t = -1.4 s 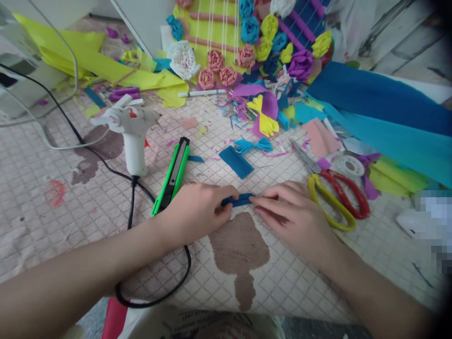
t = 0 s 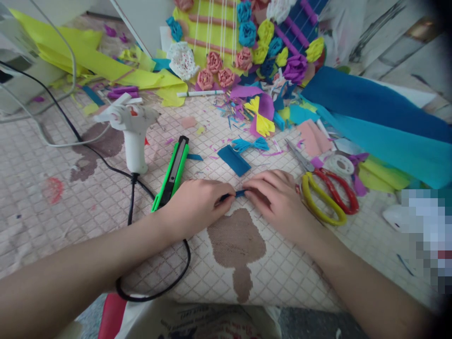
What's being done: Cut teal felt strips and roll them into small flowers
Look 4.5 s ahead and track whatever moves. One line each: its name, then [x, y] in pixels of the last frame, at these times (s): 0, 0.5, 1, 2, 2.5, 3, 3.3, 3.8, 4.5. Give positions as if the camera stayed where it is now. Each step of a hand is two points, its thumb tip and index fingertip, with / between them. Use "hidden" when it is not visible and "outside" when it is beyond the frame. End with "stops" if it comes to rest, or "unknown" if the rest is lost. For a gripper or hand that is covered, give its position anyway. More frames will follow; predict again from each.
narrow folded teal strip: [239, 194] [237, 195] [234, 198] [240, 199] [239, 198] [240, 189] [228, 173] [196, 168] [188, 166]
left hand: [230, 198]/[232, 202] [229, 199]/[231, 198] [229, 201]/[237, 195] [239, 200]/[244, 200] [238, 201]/[237, 207] [227, 188]/[221, 194] [191, 168]/[176, 170] [180, 170]/[171, 171] [182, 172]/[173, 172]
right hand: [247, 192]/[242, 190] [246, 195]/[241, 189] [246, 198]/[247, 201] [245, 200]/[244, 201] [246, 201]/[247, 202] [253, 190]/[250, 192] [242, 177]/[242, 186] [208, 170]/[206, 174] [192, 168]/[191, 176]

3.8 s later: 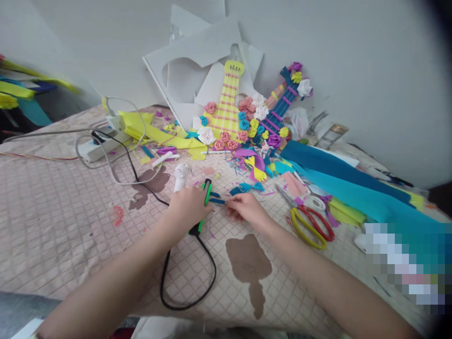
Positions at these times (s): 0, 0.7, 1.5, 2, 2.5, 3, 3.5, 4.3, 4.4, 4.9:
teal felt rectangle: hidden hidden [242, 196] [256, 194] [245, 222] [243, 216] [237, 217] [233, 207] [231, 206] [238, 192]
green utility knife: [202, 206] [204, 206] [209, 204] [216, 198] stops
left hand: [208, 203]/[200, 204] [210, 204]/[201, 205] [224, 200]/[211, 209] [234, 205]/[231, 202] [250, 212]/[247, 222] [249, 205]/[240, 220] [248, 205]/[235, 218] [243, 200]/[230, 211] [241, 198]/[230, 208] [248, 185]/[234, 199]
right hand: [225, 204]/[225, 207] [214, 202]/[215, 207] [247, 201]/[250, 202] [267, 196]/[264, 199] [254, 218]/[251, 221] [251, 213]/[248, 225] [243, 224]/[244, 234] [298, 219]/[295, 216] [305, 224]/[305, 215] [312, 227]/[315, 222]

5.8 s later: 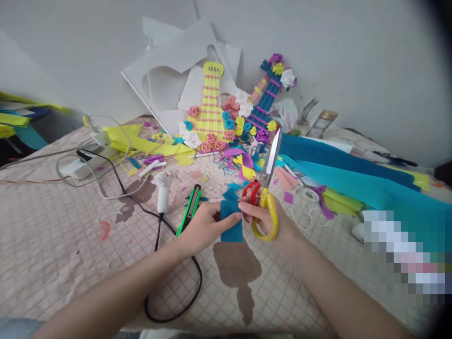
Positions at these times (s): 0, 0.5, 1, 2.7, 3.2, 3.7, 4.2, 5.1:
teal felt rectangle: [232, 221] [234, 220] [222, 207] [191, 186] [191, 184] [193, 187] stops
red and yellow handled scissors: [264, 191] [267, 193] [251, 206] hidden [223, 232] stops
left hand: [242, 215]/[234, 228] [245, 224]/[240, 232] [232, 209]/[228, 218] [201, 180]/[201, 194] [200, 180]/[199, 194] [202, 182]/[200, 196] [203, 183]/[201, 198] [202, 183]/[201, 202]
right hand: [238, 204]/[246, 201] [244, 199]/[249, 203] [230, 222]/[234, 217] unknown

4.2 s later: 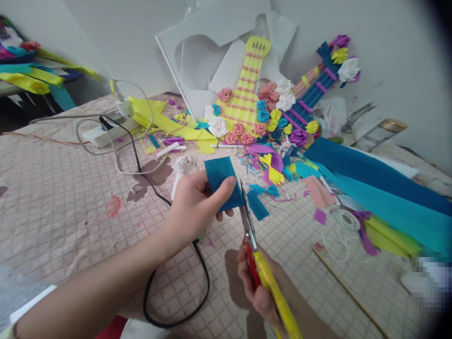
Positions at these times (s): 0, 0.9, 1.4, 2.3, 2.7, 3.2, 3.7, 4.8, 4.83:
left hand: [236, 181]/[230, 198] [234, 180]/[228, 204] [234, 180]/[227, 205] [234, 181]/[228, 205] [234, 182]/[227, 206] [232, 182]/[225, 206] [233, 181]/[225, 204] [234, 184]/[228, 207] [234, 185]/[228, 208]
right hand: [256, 287]/[237, 258] [256, 291]/[239, 268] [254, 295]/[240, 271] [244, 290]/[241, 273] [240, 281]/[239, 274] [242, 256]/[240, 273] [240, 265]/[242, 274] [259, 289]/[237, 275] [257, 289]/[237, 275]

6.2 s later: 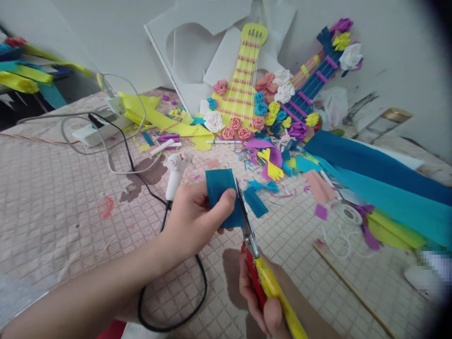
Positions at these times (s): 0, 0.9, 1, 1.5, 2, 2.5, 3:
right hand: [245, 303]/[241, 277] [247, 289]/[245, 281] [244, 271]/[243, 280] [237, 247]/[239, 282] [236, 246]/[241, 282] [232, 244]/[239, 281] [240, 247]/[244, 281]

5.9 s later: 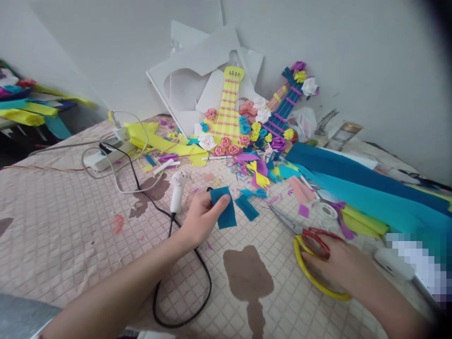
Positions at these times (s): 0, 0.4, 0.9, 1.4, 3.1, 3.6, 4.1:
teal felt rectangle: [224, 207] [240, 240] [246, 218] [247, 218] [232, 199] [226, 190] [221, 187]
red and yellow handled scissors: [307, 243] [318, 248] [318, 248] [318, 248] [306, 246] [348, 210] hidden
left hand: [231, 196]/[221, 213] [252, 233]/[231, 244] [250, 224]/[244, 232] [243, 209]/[235, 224] [238, 205]/[235, 216] [232, 196]/[233, 205] [230, 190]/[235, 198]
right hand: [307, 249]/[309, 241] [263, 220]/[254, 211] [259, 211]/[258, 216] [260, 219]/[252, 227] [306, 249]/[310, 242] [345, 229]/[330, 226] unknown

